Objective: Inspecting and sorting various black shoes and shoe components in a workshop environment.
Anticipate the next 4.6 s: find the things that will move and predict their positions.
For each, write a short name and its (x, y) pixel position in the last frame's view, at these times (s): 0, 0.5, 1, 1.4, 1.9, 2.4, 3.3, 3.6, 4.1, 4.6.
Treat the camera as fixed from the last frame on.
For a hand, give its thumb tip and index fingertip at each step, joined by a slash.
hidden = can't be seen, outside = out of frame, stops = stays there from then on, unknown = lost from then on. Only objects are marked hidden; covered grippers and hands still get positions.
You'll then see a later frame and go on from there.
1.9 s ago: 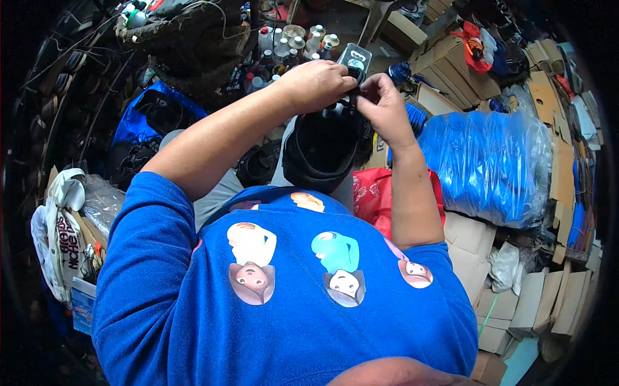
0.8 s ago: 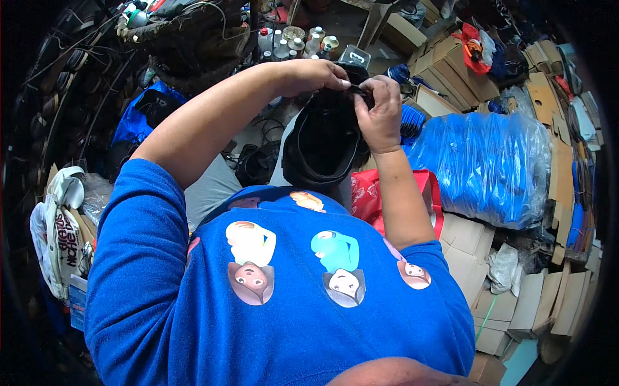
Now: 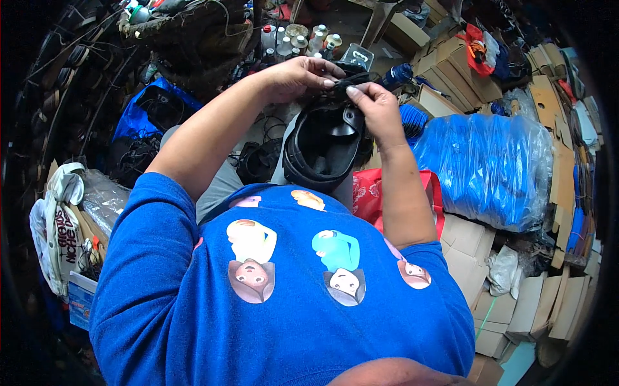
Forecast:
black laced shoe upper: (326, 135) (328, 125) (339, 126) (172, 110) (155, 189) (178, 203) stops
red tote bag: (379, 198) (379, 198) (379, 198) (379, 198) (379, 198) (379, 198) (379, 198) (379, 198) (394, 237) (373, 194)
left hand: (334, 82)/(344, 75) (324, 83)/(334, 72) (323, 148)/(322, 135) (154, 142)/(155, 130) (160, 205)/(150, 206) (177, 214)/(163, 214) (189, 212)/(183, 212) (180, 198)/(182, 192) (184, 95)/(189, 85) (205, 209)/(196, 198)
right hand: (350, 88)/(348, 93) (356, 132)/(353, 146) (376, 146)/(373, 131) (364, 123)/(361, 104) (342, 122)/(341, 111) (337, 130)/(335, 122) (366, 143)/(367, 135) (456, 207)/(459, 200) (356, 266)/(352, 254) unknown

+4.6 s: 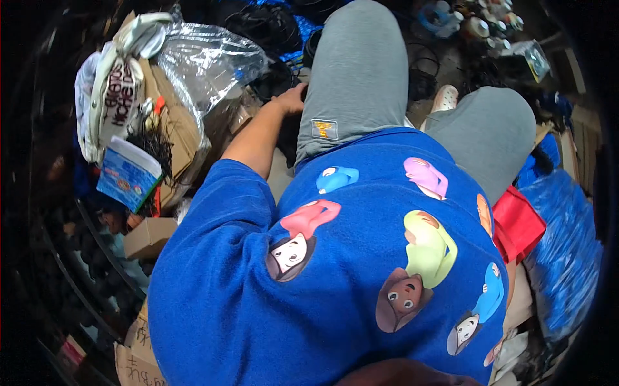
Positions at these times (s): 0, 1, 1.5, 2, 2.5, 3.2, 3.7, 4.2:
red tote bag: (515, 224) (515, 224) (515, 224) (488, 257) (477, 258) (478, 247) stops
bunch of black shoe uppers: (453, 239) (453, 239) (453, 239) (453, 239) (453, 239) (460, 219) (490, 277) (528, 331)
left hand: (317, 104)/(309, 86) (262, 134)/(265, 117) (258, 135)/(258, 124) (267, 69)/(270, 63) (420, 5)/outside (456, 51)/(460, 40) (472, 57)/(476, 51) (452, 40)/(456, 33)

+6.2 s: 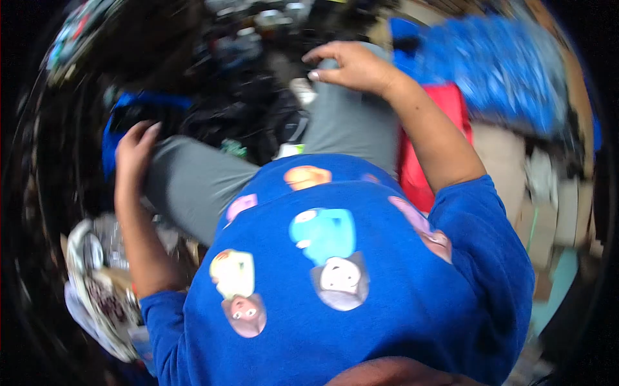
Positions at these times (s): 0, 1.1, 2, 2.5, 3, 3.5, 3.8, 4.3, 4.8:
red tote bag: (430, 145) (409, 163) (413, 172) (414, 162) (409, 159) stops
bunch of black shoe uppers: hidden (409, 165) (397, 178) (433, 173) (505, 123) (305, 76) (255, 99) (260, 111) hidden
left hand: (157, 125)/(155, 125) (413, 168)/(416, 162) (416, 175)/(425, 171) (420, 173)/(423, 167) (316, 85)/(330, 76) (168, 105)/(164, 98) (167, 107)/(166, 101) (207, 90)/(206, 82) (444, 156)/(462, 160)
right hand: (316, 76)/(310, 57) (429, 185)/(434, 190) (404, 197)/(411, 195) (448, 198)/(447, 181) (521, 139)/(513, 119) (339, 72)/(329, 62) (270, 115)/(276, 86) (463, 83)/(456, 66) (440, 144)/(448, 140)

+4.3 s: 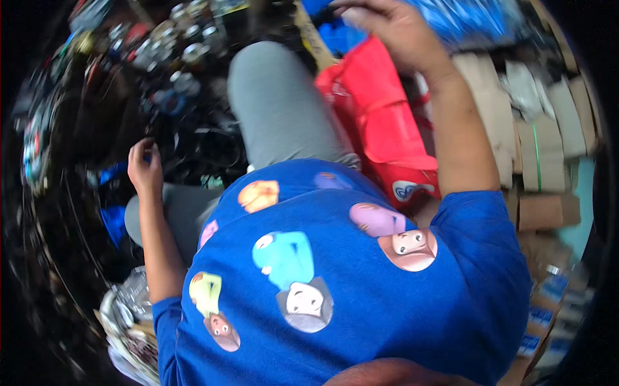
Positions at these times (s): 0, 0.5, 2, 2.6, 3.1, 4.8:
red tote bag: (379, 125) (379, 125) (379, 125) (379, 125) (408, 135) (364, 73)
black shoe upper: hidden (387, 91) (198, 135) (208, 130) (219, 141) (219, 141)
bunch of black shoe uppers: hidden hidden (364, 116) (360, 119) hidden (191, 111)
left hand: (154, 146)/(150, 139) (391, 107)/(415, 102) (200, 153)/(175, 149) (195, 148)/(184, 146) (207, 96)/(199, 89) unknown
right hand: (354, 20)/(341, 9) (402, 96)/(410, 89) (339, 120)/(344, 117) (332, 116)/(336, 113) (407, 129)/(404, 120) (197, 113)/(187, 86)

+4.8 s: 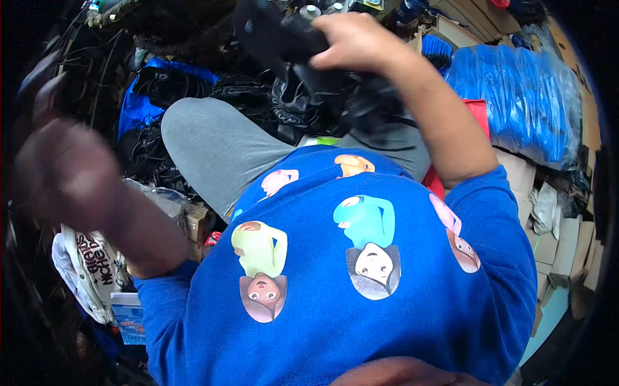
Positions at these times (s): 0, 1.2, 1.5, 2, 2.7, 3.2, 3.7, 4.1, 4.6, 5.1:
red tote bag: (464, 130) (461, 184) (459, 180) (447, 177) (442, 176) stops
bunch of black shoe uppers: hidden (470, 174) (425, 165) (424, 145) (491, 160) (291, 10) (252, 75) (263, 92) (278, 94) hidden
black laced shoe uppers: hidden hidden hidden hidden hidden hidden hidden (491, 197) (493, 108) (287, 98)
right hand: (317, 63)/(320, 36) (433, 202)/(411, 201) (422, 171)/(431, 162) (409, 141)/(413, 138) (517, 181)/(526, 167) (415, 160)/(415, 155) (421, 185)/(425, 178) (526, 189)/(524, 191) (557, 66)/(547, 61) (309, 59)/(325, 61)

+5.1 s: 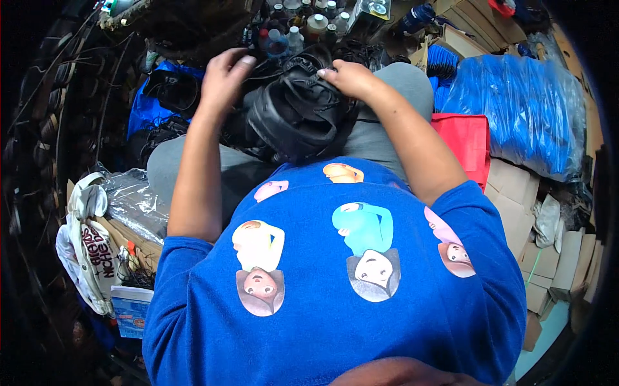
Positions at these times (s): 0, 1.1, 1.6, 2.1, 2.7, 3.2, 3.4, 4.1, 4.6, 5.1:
red tote bag: (461, 147) (455, 197) (456, 190) (449, 201) (444, 200) (442, 199) (441, 198) (436, 198) (437, 180) (443, 163)
black shoe pieces: hidden (401, 193) (401, 193) (401, 193) (396, 193) (391, 194) (390, 194) (395, 198) (396, 188) (442, 191)
left hand: (251, 63)/(248, 53) (443, 199)/(446, 199) (433, 198)/(432, 192) (436, 207)/(436, 200) (432, 203)/(436, 198) (433, 199)/(436, 195) (436, 200)/(435, 194) (433, 197)/(435, 193) (435, 198)/(435, 193) (391, 94)/(411, 75)
right hand: (317, 73)/(334, 75) (426, 222)/(412, 211) (384, 181)/(391, 181) (401, 214)/(409, 213) (388, 205)/(390, 203) (374, 198)/(384, 179) (379, 202)/(386, 190) (421, 182)/(413, 183) (397, 167)/(402, 163) (451, 163)/(451, 155)

